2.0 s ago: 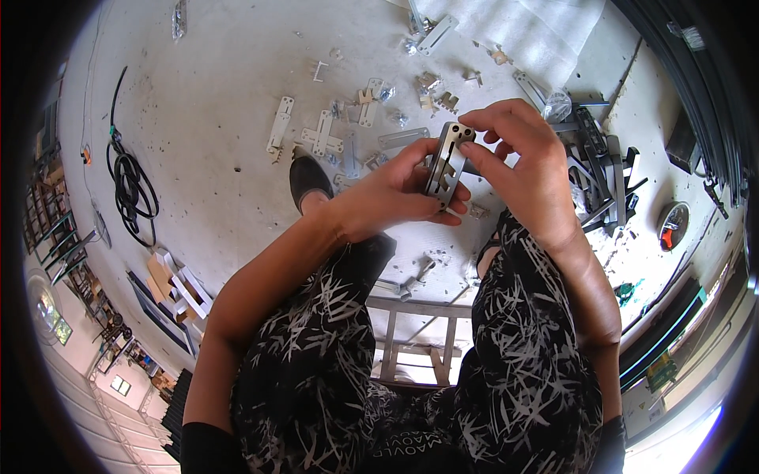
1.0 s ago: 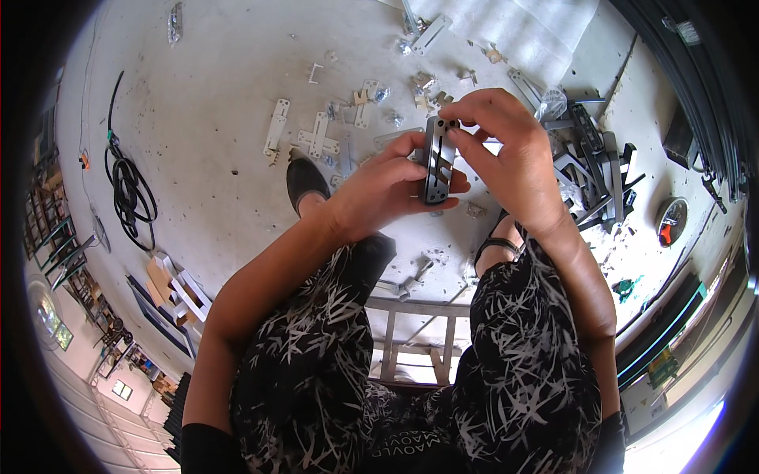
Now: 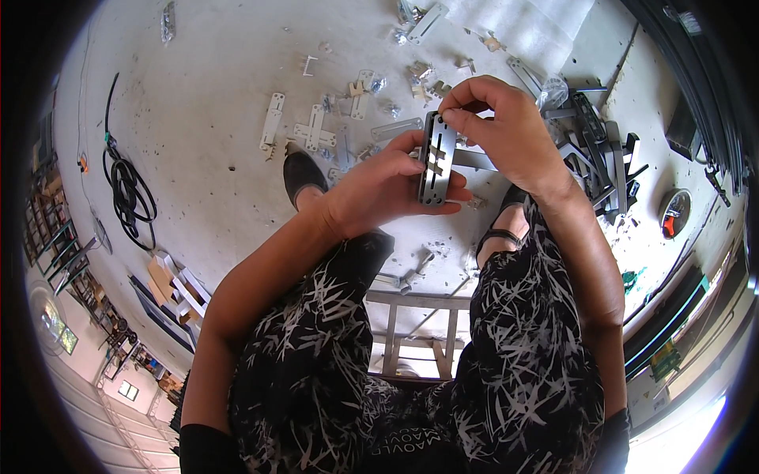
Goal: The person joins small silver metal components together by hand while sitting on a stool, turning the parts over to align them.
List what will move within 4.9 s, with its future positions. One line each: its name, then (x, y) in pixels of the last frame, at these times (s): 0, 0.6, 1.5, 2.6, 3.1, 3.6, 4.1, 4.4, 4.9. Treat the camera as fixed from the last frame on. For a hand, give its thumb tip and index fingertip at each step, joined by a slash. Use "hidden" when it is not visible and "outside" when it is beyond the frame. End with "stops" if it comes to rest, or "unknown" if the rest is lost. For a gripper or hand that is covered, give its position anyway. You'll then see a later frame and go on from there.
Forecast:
gray metal window handle: (434, 158) (431, 158) (430, 155) (446, 140) (446, 145) (439, 153) (441, 162) (447, 166) (450, 160)
slotted silver cover plate: (438, 158) (433, 157) (428, 155) (439, 138) (438, 139) (433, 157) (438, 160) (440, 163) (446, 167)
left hand: (421, 159)/(446, 139) (419, 159)/(438, 146) (426, 178)/(437, 137) (417, 161)/(430, 149) (410, 154)/(411, 143) (423, 156)/(419, 123) (446, 196)/(456, 151) (450, 208)/(467, 161) (436, 162)/(437, 127)
right hand: (452, 118)/(451, 112) (443, 115)/(445, 101) (437, 114)/(436, 110) (460, 113)/(458, 105) (466, 135)/(468, 131) (452, 187)/(451, 166) (454, 193)/(453, 165) (458, 193)/(457, 164) (450, 204)/(460, 178)

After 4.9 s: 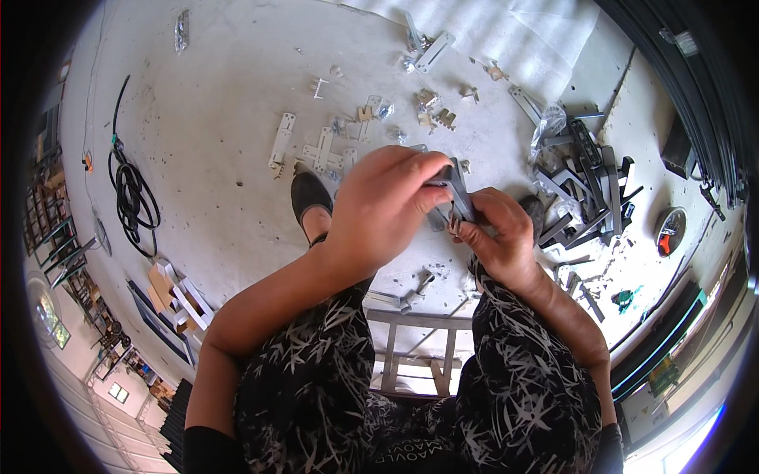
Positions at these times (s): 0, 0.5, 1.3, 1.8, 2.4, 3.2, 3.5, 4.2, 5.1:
gray metal window handle: (458, 192) (532, 195) (594, 289) (593, 287) (593, 287) (593, 287) (593, 287) (593, 287) hidden
slotted silver cover plate: (452, 196) (525, 198) (577, 264) (593, 287) (593, 287) (593, 287) (593, 287) (593, 287) hidden
gray metal window handle: (582, 145) (582, 145) (582, 145) (582, 145) (584, 146) (426, 180) (416, 173) (372, 149) (411, 178)
left hand: (443, 190)/(445, 159) (408, 172)/(419, 154) (411, 181)/(416, 176) (398, 178)/(404, 175) (403, 184)/(411, 179) (425, 203)/(417, 166) (431, 184)/(428, 164) (360, 123)/(387, 134) (428, 197)/(425, 170)
right hand: (453, 229)/(463, 205) (540, 221)/(547, 207) (582, 293)/(583, 293) (516, 199)/(516, 194) (572, 185)/(576, 183) (449, 199)/(441, 199) (447, 181)/(437, 172) (440, 205)/(438, 195) (449, 212)/(448, 203)

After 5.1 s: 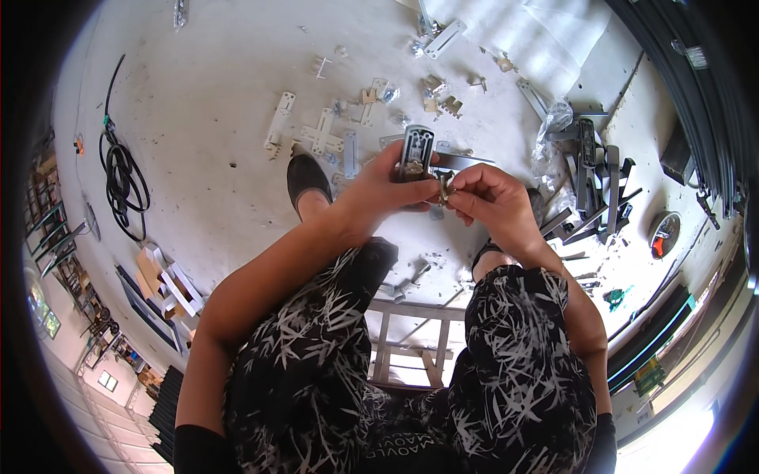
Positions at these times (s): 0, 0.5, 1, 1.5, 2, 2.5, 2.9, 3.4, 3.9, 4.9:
gray metal window handle: (415, 164) (420, 157) (427, 155) (360, 119) (371, 123) (379, 133) (413, 150) (418, 154) (430, 169) (438, 182)
small pronged metal fork piece: (442, 187) (449, 168) (431, 154) (363, 123) (372, 124) (384, 134) (401, 143) (423, 155) (434, 171) (438, 190)
slotted silver cover plate: (431, 201) (431, 201) (431, 201) (431, 201) (428, 203) (449, 163) (423, 152) (479, 201) (452, 203) (441, 182)
left hand: (432, 184)/(428, 156) (430, 191)/(434, 144) (428, 198)/(439, 138) (370, 131)/(379, 100) (375, 132)/(385, 103) (387, 147)/(399, 111) (418, 176)/(434, 135) (420, 179)/(438, 136) (432, 189)/(443, 153) (439, 214)/(455, 163)
right hand: (453, 200)/(451, 191) (461, 178)/(476, 189) (436, 174)/(454, 190) (460, 169)/(465, 168) (429, 199)/(434, 182) (456, 174)/(464, 166) (450, 210)/(444, 196) (492, 174)/(487, 144) (465, 162)/(460, 155) (460, 138)/(459, 130)

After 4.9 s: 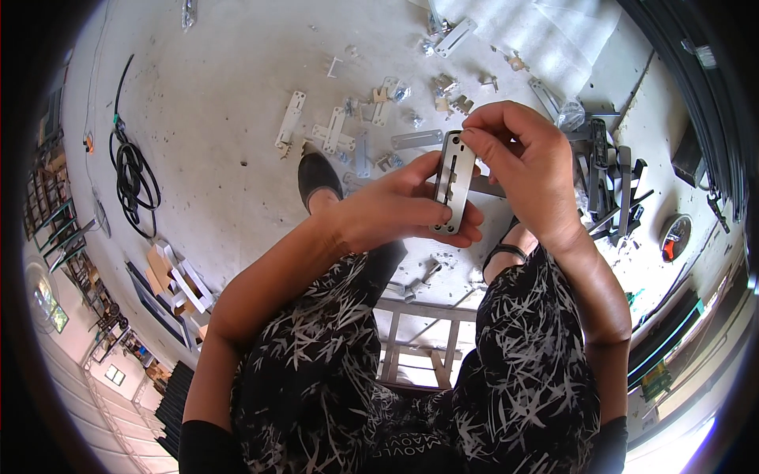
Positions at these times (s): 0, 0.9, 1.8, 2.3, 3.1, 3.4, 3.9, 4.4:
gray metal window handle: (451, 182) (451, 199) (629, 269) (604, 295) (604, 295) hidden hidden hidden
slotted silver cover plate: (454, 182) (453, 199) (628, 269) (604, 295) (604, 295) hidden hidden hidden
gray metal window handle: (596, 141) (596, 141) (596, 141) (596, 141) (594, 146) (498, 139) (420, 134) (413, 143)
left hand: (452, 214)/(469, 163) (448, 221)/(471, 175) (441, 203)/(448, 165) (434, 184)/(441, 168) (419, 161)/(426, 153) (467, 173)/(468, 154) (439, 168)/(442, 136) (434, 177)/(436, 134)
right hand: (474, 138)/(473, 130) (458, 154)/(457, 148) (617, 254)/(620, 249) (588, 280)/(594, 270) (579, 175)/(593, 178) (520, 178)/(535, 165) (453, 191)/(446, 165) (474, 158)/(452, 133)

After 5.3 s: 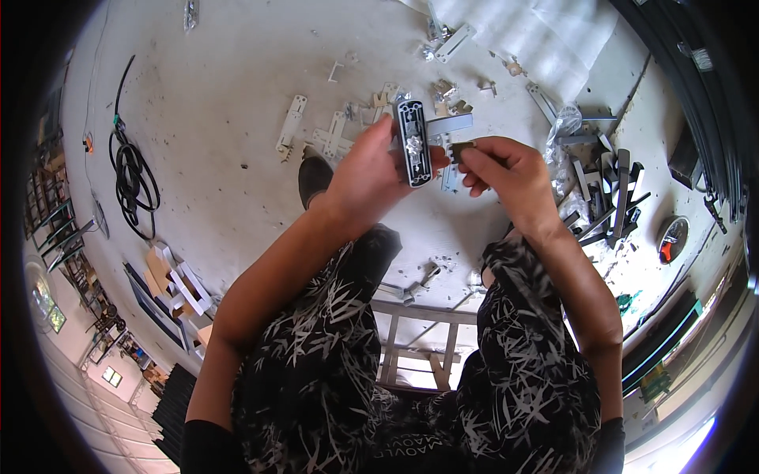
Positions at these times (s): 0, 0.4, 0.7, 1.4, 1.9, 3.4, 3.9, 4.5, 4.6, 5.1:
gray metal window handle: (414, 143) (424, 149) (426, 150) (440, 157) (431, 160) (408, 137) (434, 152) (454, 161) (453, 159) (451, 165)
small pronged metal fork piece: (458, 152) (437, 150) (441, 155) (440, 159) (430, 158) (409, 138) (435, 151) (444, 161) (446, 163) (454, 172)
slotted silver cover plate: (451, 174) hidden hidden hidden hidden (462, 171) (460, 164) (471, 178) (468, 175) (460, 170)
left hand: (384, 117)/(425, 128) (400, 131)/(437, 134) (410, 134)/(447, 140) (421, 152)/(449, 141) (427, 175)/(439, 147) (415, 150)/(421, 128) (430, 171)/(441, 136) (447, 179)/(455, 145) stops
right hand: (471, 151)/(465, 156) (447, 163)/(448, 150) (458, 176)/(457, 158) (460, 190)/(453, 174) (449, 181)/(442, 171) (478, 179)/(481, 179) (462, 192)/(489, 195) (472, 191)/(472, 167) (470, 186)/(472, 159) (466, 179)/(474, 143)

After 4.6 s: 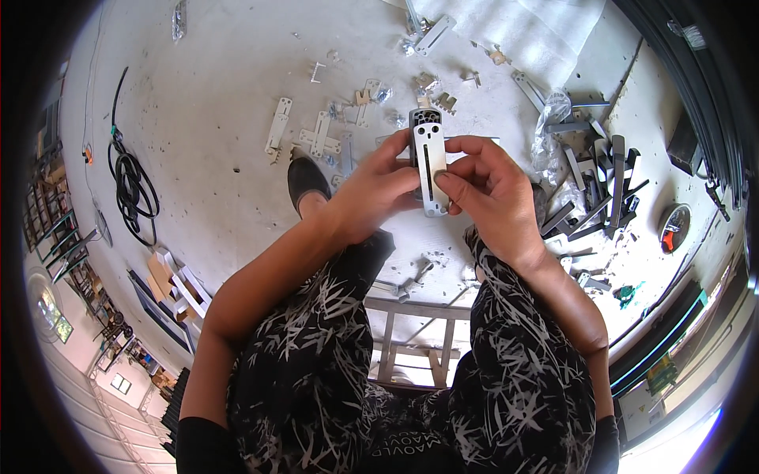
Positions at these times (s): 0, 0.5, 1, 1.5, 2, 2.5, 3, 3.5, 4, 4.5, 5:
gray metal window handle: (425, 153) (422, 159) (422, 163) (427, 163) (425, 162) (425, 166) (420, 164) (419, 162) (427, 171) (467, 161) (585, 276)
small pronged metal fork piece: (418, 157) (426, 166) (424, 173) (427, 171) (424, 169) (426, 171) (420, 168) (417, 173) (426, 180) (468, 174) hidden
slotted silver cover plate: (432, 168) (428, 164) (426, 165) (429, 164) (427, 163) (426, 166) (422, 164) (420, 162) (429, 171) (469, 165) (585, 276)
left hand: (423, 173)/(431, 139) (424, 176)/(434, 136) (423, 182)/(436, 138) (426, 179)/(437, 136) (423, 186)/(437, 141) (421, 198)/(436, 144) (422, 199)/(436, 136) (426, 199)/(432, 141) (432, 207)/(441, 156) (438, 192)/(437, 138) (387, 152)/(390, 142)
right hand: (443, 179)/(446, 152) (438, 173)/(446, 135) (436, 173)/(443, 133) (439, 175)/(446, 134) (437, 173)/(444, 135) (434, 177)/(448, 142) (428, 169)/(439, 119) (425, 165)/(427, 127) (445, 150)/(441, 142) (506, 152)/(498, 143) (589, 277)/(592, 278)

